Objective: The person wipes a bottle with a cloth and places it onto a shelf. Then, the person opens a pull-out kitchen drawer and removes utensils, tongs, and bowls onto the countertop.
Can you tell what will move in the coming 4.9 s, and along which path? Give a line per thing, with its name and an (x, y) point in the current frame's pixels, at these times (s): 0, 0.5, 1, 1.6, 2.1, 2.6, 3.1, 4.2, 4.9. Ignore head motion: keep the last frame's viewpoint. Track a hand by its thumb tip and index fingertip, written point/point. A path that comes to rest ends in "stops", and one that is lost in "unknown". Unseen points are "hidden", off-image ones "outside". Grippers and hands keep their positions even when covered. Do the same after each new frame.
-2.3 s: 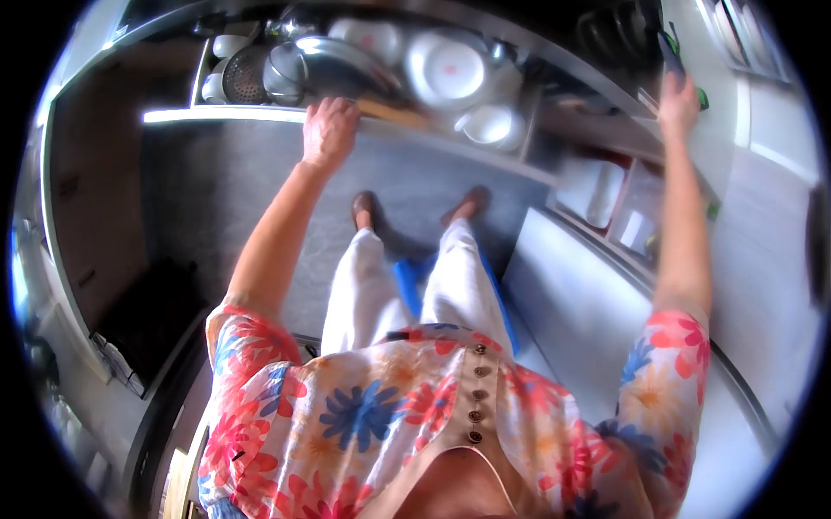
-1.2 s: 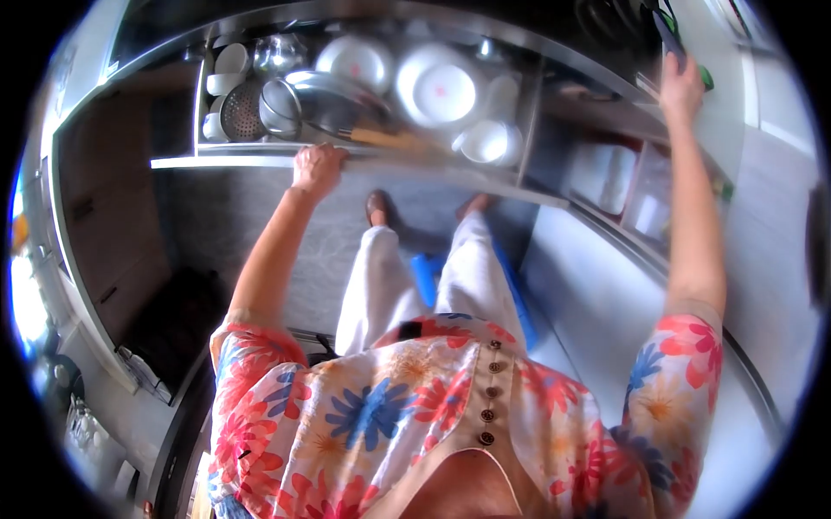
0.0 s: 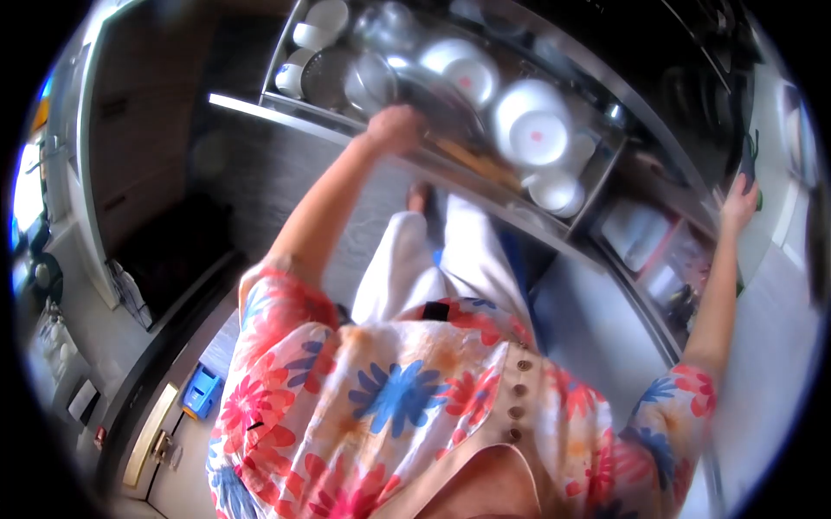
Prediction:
large mesh strainer with wooden handle: (435, 119) (433, 125) (481, 142) (737, 281) (776, 187) hidden hidden hidden (767, 161)
bunch of long-handled metal utensils: (377, 106) (384, 100) (373, 90) (504, 141) (404, 115) (396, 110) (396, 110) (413, 118) (423, 127)
left hand: (414, 141)/(425, 123) (408, 138)/(404, 126) (486, 182)/(476, 161) (568, 196)/(590, 193) (418, 97)/(430, 75) (412, 134)/(414, 130) (490, 157)/(504, 139) (418, 126)/(427, 118) (433, 134)/(437, 126)
right hand: (742, 173)/(754, 176) (737, 177)/(751, 178) (661, 227)/(688, 194) (658, 347)/(654, 358) (744, 234)/(740, 241) (713, 238)/(721, 228) (629, 301)/(639, 303) (753, 266)/(761, 259) (660, 294)/(665, 285)

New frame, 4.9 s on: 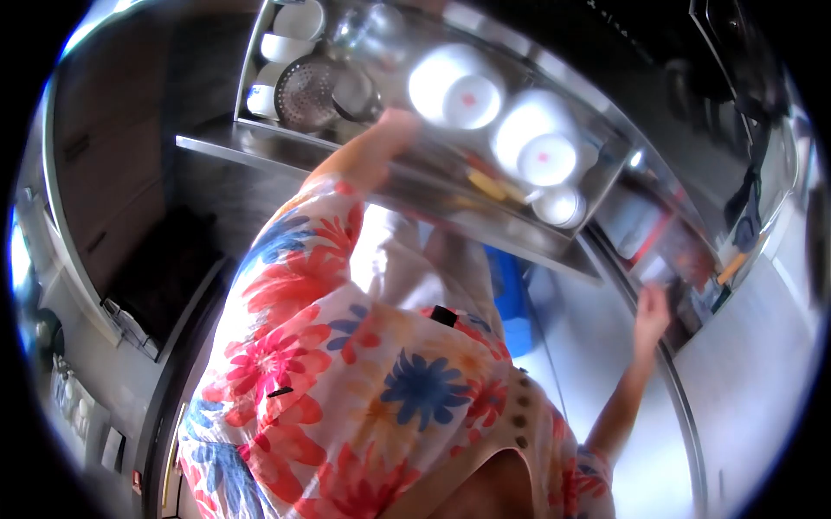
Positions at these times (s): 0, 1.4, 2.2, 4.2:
bunch of long-handled metal utensils: (390, 136) (338, 188) outside hidden
left hand: (401, 143)/(404, 134) (371, 198)/(368, 197) outside unknown
right hand: (645, 292)/(649, 281) (553, 222)/(554, 205) outside unknown

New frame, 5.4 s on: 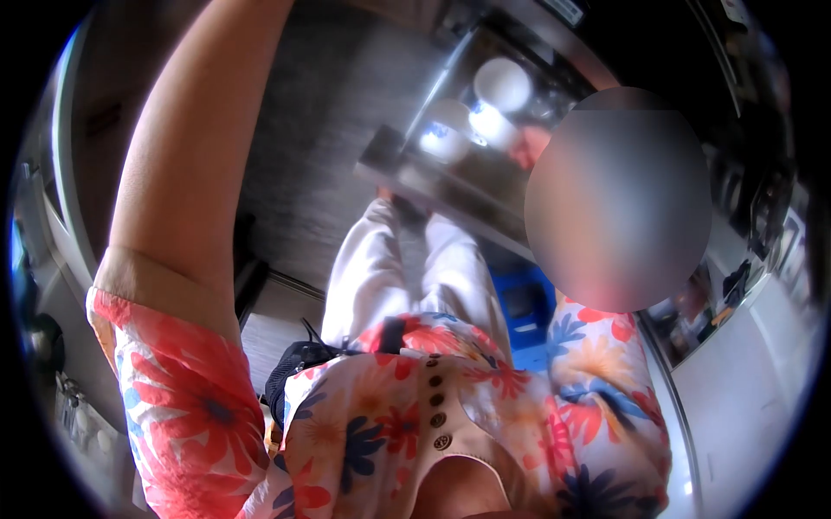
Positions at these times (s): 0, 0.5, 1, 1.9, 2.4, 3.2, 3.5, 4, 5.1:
white bowl with blue pattern: (440, 141) (440, 141) (440, 141) (440, 141) (440, 141) (440, 141) (440, 141) (442, 148) (466, 151)
white ceramic spoon: (473, 137) (473, 137) (473, 137) (473, 137) (473, 137) hidden hidden hidden (478, 118)

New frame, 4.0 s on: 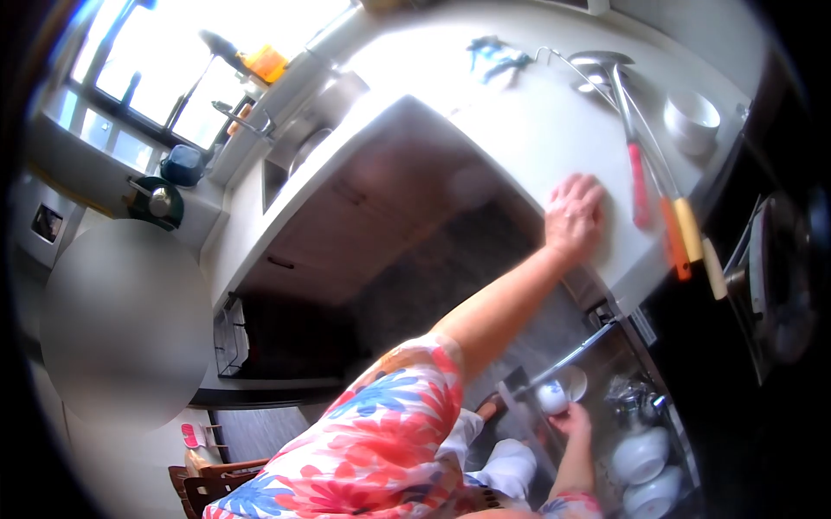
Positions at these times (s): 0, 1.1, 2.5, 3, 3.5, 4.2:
white bowl with blue pattern: (552, 397) (566, 405) (566, 405) hidden hidden (634, 256)
medium white bowl: (571, 383) (571, 383) hidden hidden hidden (628, 224)
white ceramic spoon: hidden (586, 388) hidden hidden hidden (674, 307)
right hand: (565, 400)/(556, 401) (574, 408)/(583, 392) unknown

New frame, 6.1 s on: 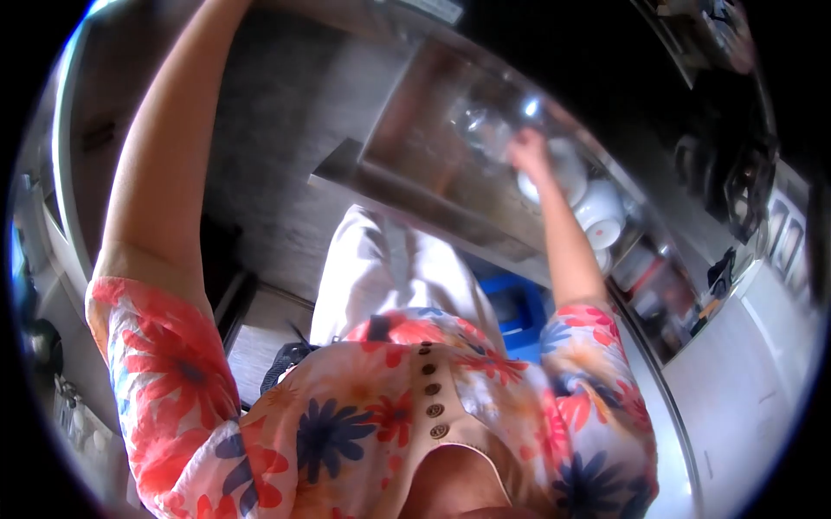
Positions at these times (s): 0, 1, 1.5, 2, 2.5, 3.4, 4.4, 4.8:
large white bowl: (556, 173) (556, 173) (556, 173) (556, 173) (556, 173) (556, 173) (475, 153) (474, 183)

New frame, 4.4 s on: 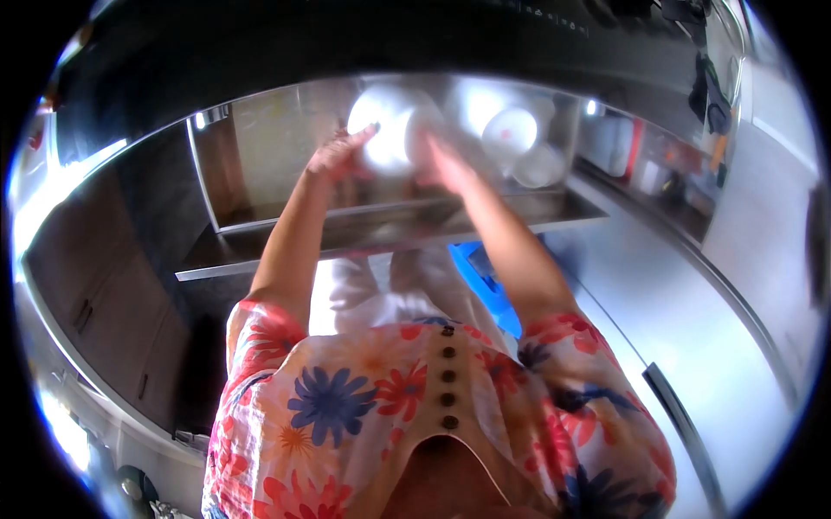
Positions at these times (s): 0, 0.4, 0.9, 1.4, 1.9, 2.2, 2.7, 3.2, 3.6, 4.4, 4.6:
large white bowl: (393, 130) (384, 160) (422, 171) (433, 186) (465, 263) (227, 405) hidden hidden hidden hidden hidden
large white bowl: (500, 121) (500, 121) (514, 137) (526, 153) (536, 167) (518, 188) (236, 422) hidden hidden hidden hidden
left hand: (368, 126)/(371, 126) (362, 199)/(367, 176) (384, 235)/(378, 216) (391, 245)/(380, 229) (412, 277)/(400, 244) (290, 346)/(269, 315) (53, 302)/(41, 308) unknown
right hand: (424, 126)/(422, 137) (532, 121)/(526, 119) unknown

